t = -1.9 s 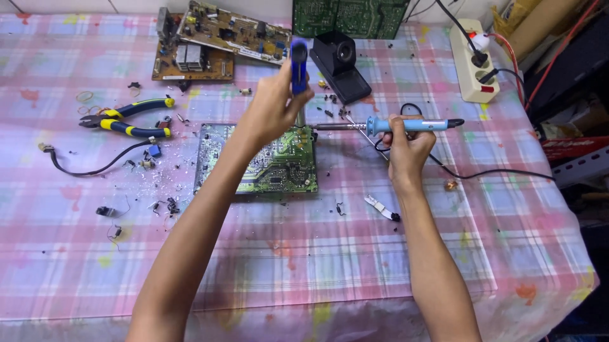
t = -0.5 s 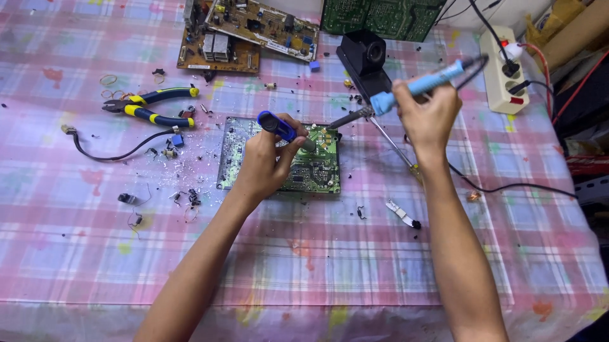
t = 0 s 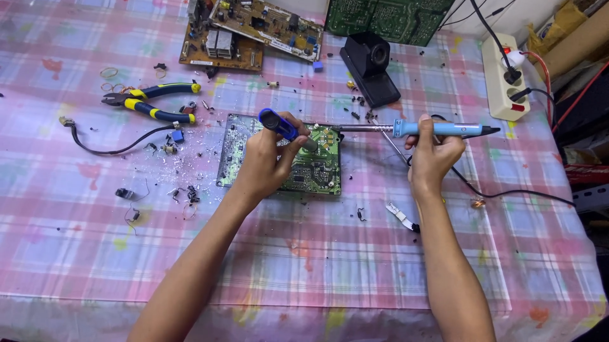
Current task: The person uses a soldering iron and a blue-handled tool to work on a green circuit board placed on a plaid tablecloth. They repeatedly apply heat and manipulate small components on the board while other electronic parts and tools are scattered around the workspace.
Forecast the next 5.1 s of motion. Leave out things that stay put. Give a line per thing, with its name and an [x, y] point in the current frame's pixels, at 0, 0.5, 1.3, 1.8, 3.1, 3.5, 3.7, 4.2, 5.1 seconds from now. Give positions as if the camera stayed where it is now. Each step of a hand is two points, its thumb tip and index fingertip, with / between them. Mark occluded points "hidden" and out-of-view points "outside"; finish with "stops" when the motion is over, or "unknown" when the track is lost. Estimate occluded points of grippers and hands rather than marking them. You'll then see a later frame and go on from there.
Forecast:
light blue soldering iron: [417, 129] [413, 127] [417, 117] [411, 96] [385, 72] [366, 68] [366, 68] [367, 69] [372, 75]
blue desoldering pump: [286, 129] [286, 128] [287, 128] [286, 127] [288, 132] [285, 131] [284, 131] [284, 131] [271, 153]
left hand: [305, 138]/[298, 125] [303, 135]/[297, 122] [305, 136]/[298, 124] [305, 136]/[299, 124] [304, 142]/[298, 131] [301, 141]/[296, 132] [302, 142]/[297, 133] [300, 141]/[296, 132] [302, 155]/[283, 140]
right hand: [423, 115]/[417, 127] [421, 116]/[419, 125] [424, 103]/[425, 111] [415, 81]/[416, 88] [378, 64]/[390, 70] [357, 71]/[360, 63] [356, 70]/[359, 64] [357, 68]/[363, 67] [362, 81]/[366, 76]

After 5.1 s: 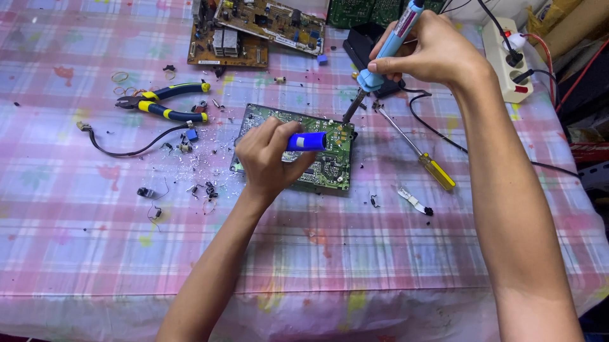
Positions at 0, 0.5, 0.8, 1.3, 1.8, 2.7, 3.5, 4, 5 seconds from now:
light blue soldering iron: [381, 62] [381, 70] [379, 73] [410, 59] [431, 119] [411, 126] stops
blue desoldering pump: [288, 143] [281, 145] [284, 146] [297, 136] [290, 140] [296, 136] [274, 107] [295, 121] [249, 127]
left hand: [318, 143]/[299, 129] [322, 155]/[279, 149] [314, 143]/[286, 145] [312, 138]/[305, 130] [324, 141]/[308, 136] [320, 136]/[313, 134] [290, 109]/[283, 95] [312, 125]/[299, 106] [259, 124]/[235, 120]
right hand: [371, 68]/[375, 63] [371, 76]/[375, 71] [364, 80]/[367, 74] [404, 44]/[407, 51] [442, 108]/[439, 116] [421, 117]/[421, 122] stops

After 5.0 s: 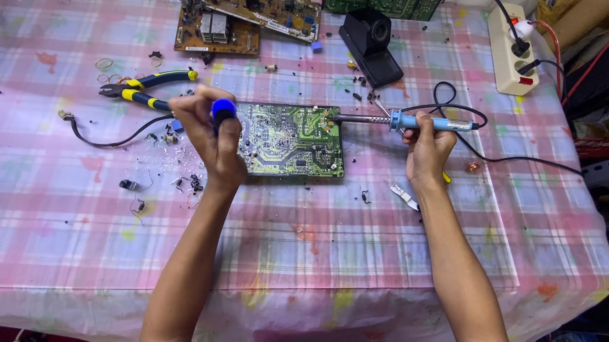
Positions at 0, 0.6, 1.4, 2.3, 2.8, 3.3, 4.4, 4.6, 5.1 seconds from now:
blue desoldering pump: [224, 122] [217, 120] [226, 107] [278, 111] [277, 110] [284, 118] stops
left hand: [233, 118]/[209, 113] [187, 110]/[214, 102] [249, 103]/[235, 87] [298, 114]/[285, 103] [297, 113]/[284, 102] [300, 120]/[289, 110] [302, 126]/[290, 112] stops

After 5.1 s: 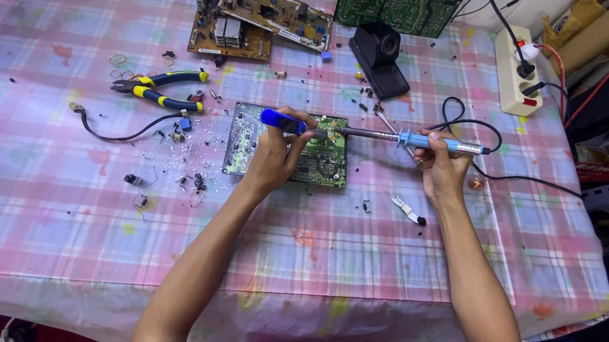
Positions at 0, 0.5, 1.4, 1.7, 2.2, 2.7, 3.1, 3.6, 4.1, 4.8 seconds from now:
light blue soldering iron: [413, 140] [411, 138] [413, 139] [412, 140] [414, 138] [413, 136] [413, 138] [415, 117] [394, 85] [410, 133]
blue desoldering pump: [295, 125] [294, 125] [287, 91] [292, 104] [289, 110] [291, 113] stops
left hand: [311, 133]/[300, 115] [312, 132]/[302, 115] [301, 94]/[289, 81] [305, 108]/[292, 95] [302, 116]/[291, 102] [307, 119]/[295, 104] [315, 124]/[306, 106] stops
right hand: [431, 132]/[431, 136] [428, 129]/[424, 134] [425, 129]/[421, 135] [425, 130]/[424, 132] [431, 130]/[427, 128] [426, 131]/[428, 130] [428, 132]/[429, 134] [420, 109]/[427, 111] [384, 79]/[392, 82] [413, 134]/[418, 128]

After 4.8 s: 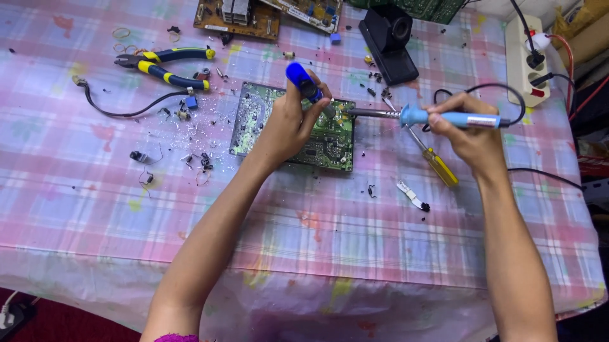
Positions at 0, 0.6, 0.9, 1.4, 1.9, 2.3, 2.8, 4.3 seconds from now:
light blue soldering iron: [423, 117] [421, 129] [418, 130] [416, 139] [416, 139] [417, 137] stops
blue desoldering pump: [310, 90] [312, 92] [314, 93] [312, 92] [309, 90] [307, 89] [308, 90] [322, 101]
right hand: [427, 118]/[432, 113] [425, 127]/[428, 126] [428, 129]/[429, 128] [421, 136]/[424, 138] [420, 141]/[423, 142] [428, 133]/[427, 134] [424, 134]/[429, 135] [429, 128]/[429, 130]

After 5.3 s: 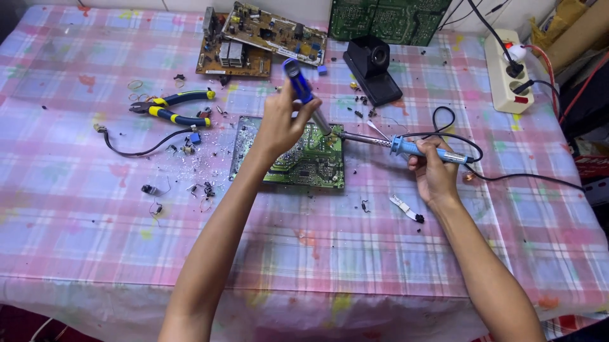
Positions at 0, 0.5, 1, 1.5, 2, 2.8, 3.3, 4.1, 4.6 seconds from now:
light blue soldering iron: [403, 147] [404, 145] [402, 146] [407, 130] [409, 130] [406, 131] [406, 130] [366, 82] [367, 83]
blue desoldering pump: [306, 96] [285, 118] [283, 117] [279, 116] [232, 109] [233, 127] [230, 119] [268, 114] [285, 122]
left hand: [320, 102]/[310, 93] [297, 120]/[286, 110] [295, 121]/[285, 110] [289, 119]/[278, 110] [244, 104]/[234, 93] [205, 117]/[241, 138] [225, 110]/[213, 119] [287, 122]/[273, 104] [300, 131]/[292, 117]
right hand: [415, 141]/[423, 150] [416, 140]/[423, 148] [415, 139]/[422, 149] [418, 117]/[418, 124] [416, 116]/[417, 123] [419, 118]/[420, 129] [417, 119]/[418, 126] [355, 76]/[366, 81] [355, 79]/[364, 81]

